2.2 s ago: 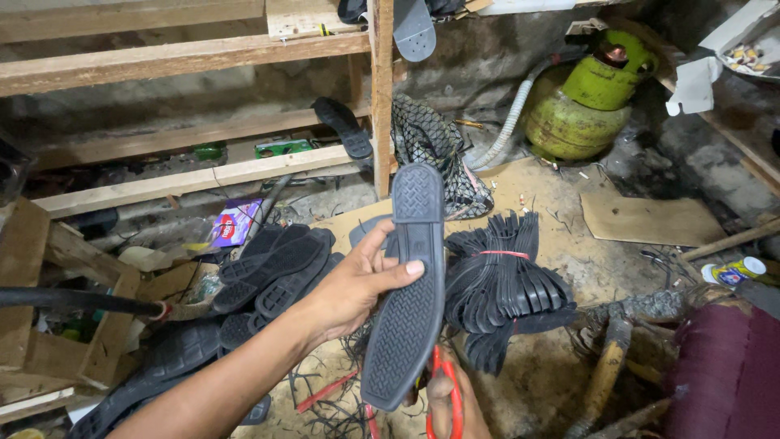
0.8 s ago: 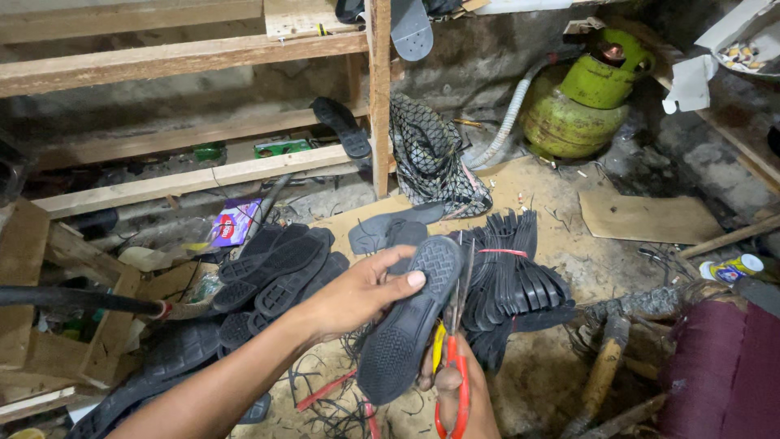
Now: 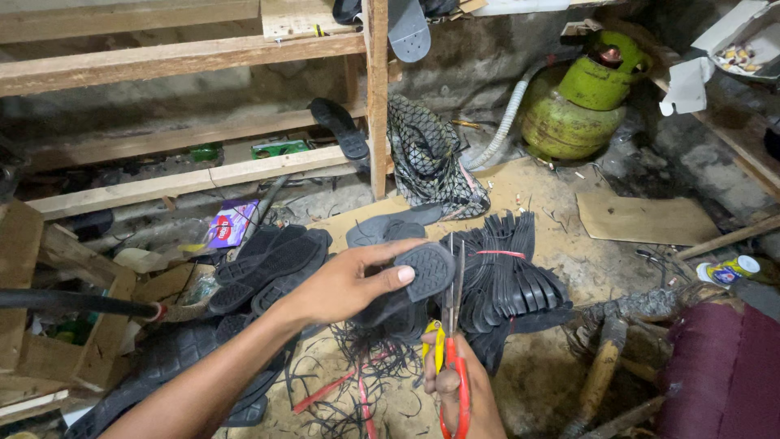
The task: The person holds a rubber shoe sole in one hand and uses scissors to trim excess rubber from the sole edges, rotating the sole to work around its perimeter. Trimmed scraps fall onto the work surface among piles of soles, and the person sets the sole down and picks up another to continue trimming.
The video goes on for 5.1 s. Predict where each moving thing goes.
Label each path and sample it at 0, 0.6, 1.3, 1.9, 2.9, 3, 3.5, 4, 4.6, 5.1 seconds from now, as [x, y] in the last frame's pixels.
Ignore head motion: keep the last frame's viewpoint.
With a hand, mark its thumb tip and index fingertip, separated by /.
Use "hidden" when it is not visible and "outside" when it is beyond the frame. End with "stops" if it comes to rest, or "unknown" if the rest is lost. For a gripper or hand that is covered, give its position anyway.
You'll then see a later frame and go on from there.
red and yellow handled scissors: [450, 334] [440, 338] [436, 341] [437, 339] [441, 334] [448, 329] [435, 330] [428, 343] [421, 344] [418, 346]
black rubber shoe sole: [402, 283] [401, 268] [396, 266] [381, 258] [377, 263] [378, 262] [388, 246] [391, 251] [373, 220] [383, 232]
left hand: [408, 277]/[423, 247] [398, 269]/[420, 242] [388, 267]/[414, 242] [376, 259]/[409, 241] [370, 266]/[394, 252] [376, 269]/[382, 244] [392, 257]/[391, 222] [405, 267]/[400, 235] [388, 257]/[393, 222] [389, 271]/[399, 235]
right hand: [451, 376]/[426, 341] [444, 377]/[417, 349] [445, 385]/[415, 353] [430, 377]/[428, 362] [443, 372]/[444, 356] [451, 362]/[464, 349] [439, 365]/[412, 343] [431, 355]/[399, 340] [419, 381]/[401, 364] [417, 382]/[399, 362]

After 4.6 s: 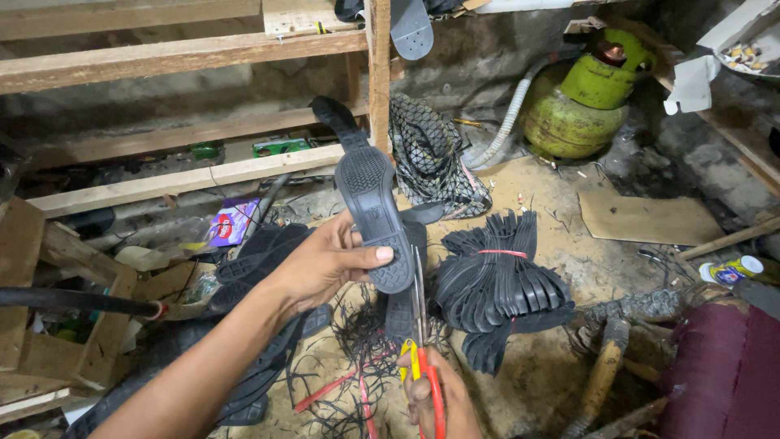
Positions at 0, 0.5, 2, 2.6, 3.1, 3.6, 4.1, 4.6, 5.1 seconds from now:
red and yellow handled scissors: [422, 344] [419, 345] [428, 367] [445, 362] [450, 338] [452, 330] [460, 323] [481, 318] [465, 301]
black rubber shoe sole: [374, 219] [381, 230] [396, 246] [416, 273] [423, 292] [418, 291] [404, 281] [282, 243] [291, 260]
left hand: [389, 256]/[394, 221] [390, 271]/[400, 234] [407, 267]/[404, 223] [419, 290]/[421, 249] [422, 310]/[429, 261] [413, 309]/[421, 261] [395, 273]/[407, 248] [322, 265]/[304, 237] [407, 313]/[390, 299]
right hand: [420, 381]/[402, 363] [418, 382]/[400, 361] [423, 374]/[407, 345] [435, 370]/[416, 335] [456, 367]/[419, 328] [459, 361]/[431, 339] [454, 347]/[433, 341] [482, 327]/[450, 336] [446, 336]/[451, 315]

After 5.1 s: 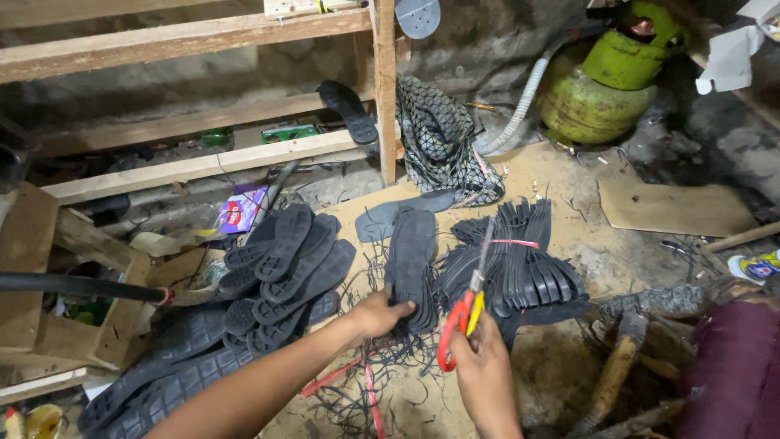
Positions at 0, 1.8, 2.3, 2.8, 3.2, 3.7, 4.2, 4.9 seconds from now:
red and yellow handled scissors: [473, 293] [490, 256] [478, 256] [432, 235] [399, 183] [427, 228] [454, 250] [463, 251]
right hand: [452, 328]/[458, 306] [473, 287]/[477, 268] [451, 293]/[454, 293] [404, 258]/[414, 252] [383, 221]/[413, 197] [424, 291]/[452, 271] [425, 303]/[446, 291] [437, 295]/[453, 292]

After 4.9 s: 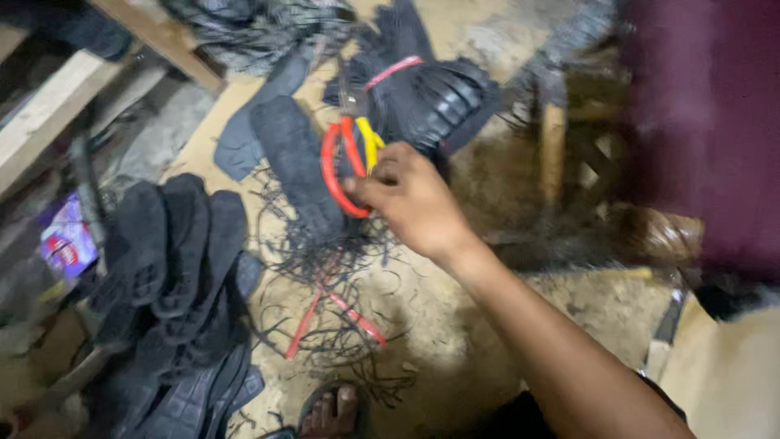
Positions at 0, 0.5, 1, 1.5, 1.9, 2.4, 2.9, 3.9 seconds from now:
red and yellow handled scissors: [350, 122] [350, 139] [345, 140] [359, 130] [379, 124] [376, 140] [373, 159] [383, 218]
black rubber shoe sole: [296, 165] [296, 165] [296, 165] [296, 165] [296, 165] [310, 166] [319, 168] [296, 188]
right hand: [352, 189]/[369, 172] [360, 198]/[373, 179] [354, 202]/[368, 187] [367, 194]/[378, 178] [377, 186]/[384, 165] [369, 197]/[377, 176] [347, 214]/[365, 196] [398, 253]/[366, 226]

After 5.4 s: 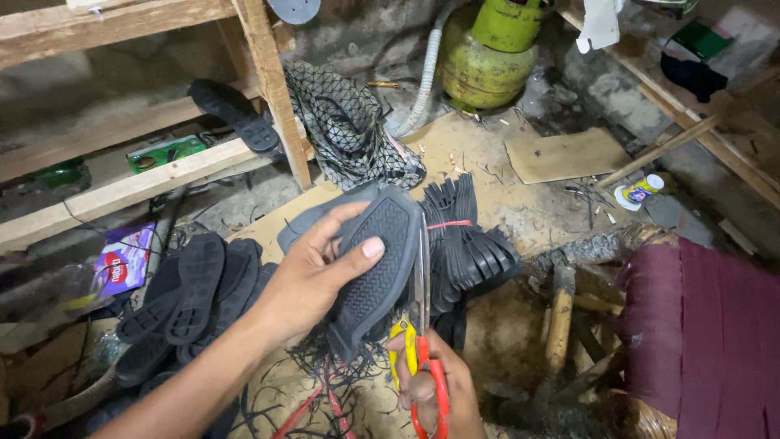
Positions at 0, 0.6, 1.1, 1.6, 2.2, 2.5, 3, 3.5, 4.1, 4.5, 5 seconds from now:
red and yellow handled scissors: [420, 335] [430, 338] [430, 333] [424, 335] [439, 314] [421, 321] [414, 337] [408, 343] [411, 341] [420, 341] [423, 342]
black rubber shoe sole: [375, 271] [364, 265] [342, 257] [343, 274] [328, 232] [359, 223] [351, 230] [337, 198] [340, 206] [359, 224] [365, 244]
left hand: [377, 249]/[384, 213] [375, 263]/[388, 219] [356, 254]/[370, 210] [361, 273]/[378, 239] [325, 205]/[313, 186] [359, 244]/[359, 203] [371, 247]/[369, 213] [363, 238]/[355, 189] [363, 250]/[360, 201] [375, 269]/[378, 222] [373, 290]/[386, 228]
right hand: [412, 380]/[394, 343] [444, 392]/[399, 342] [421, 373]/[414, 343] [429, 373]/[402, 354] [433, 343]/[416, 333] [423, 358]/[395, 339] [436, 386]/[374, 335] [403, 400]/[383, 352] [402, 388]/[391, 354] [415, 385]/[396, 352] [417, 388]/[401, 352]

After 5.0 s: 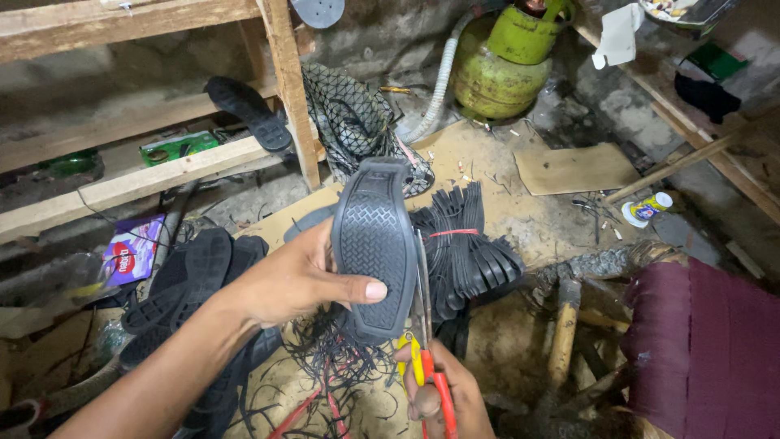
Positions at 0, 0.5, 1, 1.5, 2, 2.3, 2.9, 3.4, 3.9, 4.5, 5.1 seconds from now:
red and yellow handled scissors: [424, 349] [415, 350] [418, 348] [415, 346] [423, 346] [436, 363] [438, 342] [421, 338] [432, 337] [422, 340] [427, 341]
black rubber shoe sole: [374, 248] [376, 216] [378, 217] [381, 256] [385, 274] [398, 292] [399, 305] [381, 290] [387, 305] [361, 242] [378, 269]
left hand: [379, 294]/[394, 233] [372, 255]/[373, 189] [369, 254]/[371, 188] [371, 254]/[374, 202] [384, 264]/[381, 215] [396, 278]/[398, 229] [402, 297]/[409, 254] [381, 246]/[394, 223] [392, 274]/[405, 251] [358, 245]/[377, 206] [374, 273]/[400, 241]
right hand: [417, 395]/[402, 357] [426, 396]/[392, 352] [420, 390]/[397, 361] [426, 399]/[393, 357] [428, 381]/[398, 335] [433, 377]/[404, 320] [438, 371]/[407, 321] [419, 381]/[402, 338] [427, 375]/[406, 337] [411, 385]/[403, 347] [416, 385]/[405, 342]

